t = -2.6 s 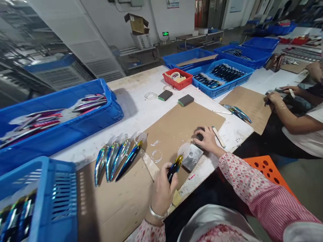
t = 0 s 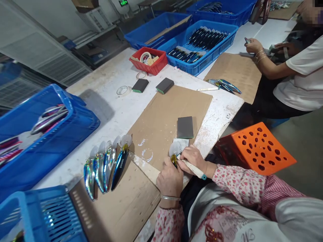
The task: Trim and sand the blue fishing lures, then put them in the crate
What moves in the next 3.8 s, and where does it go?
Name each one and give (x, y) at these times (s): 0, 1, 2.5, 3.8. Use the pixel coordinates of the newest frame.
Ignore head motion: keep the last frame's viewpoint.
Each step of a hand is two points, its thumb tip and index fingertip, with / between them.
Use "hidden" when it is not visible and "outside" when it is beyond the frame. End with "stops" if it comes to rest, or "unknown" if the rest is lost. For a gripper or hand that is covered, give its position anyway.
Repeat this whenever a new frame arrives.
white utility knife: (192, 167) (194, 167) (193, 161) (189, 147)
right hand: (179, 160)/(183, 162) (181, 159)/(183, 162) (179, 157)/(182, 159) (178, 149)/(183, 151)

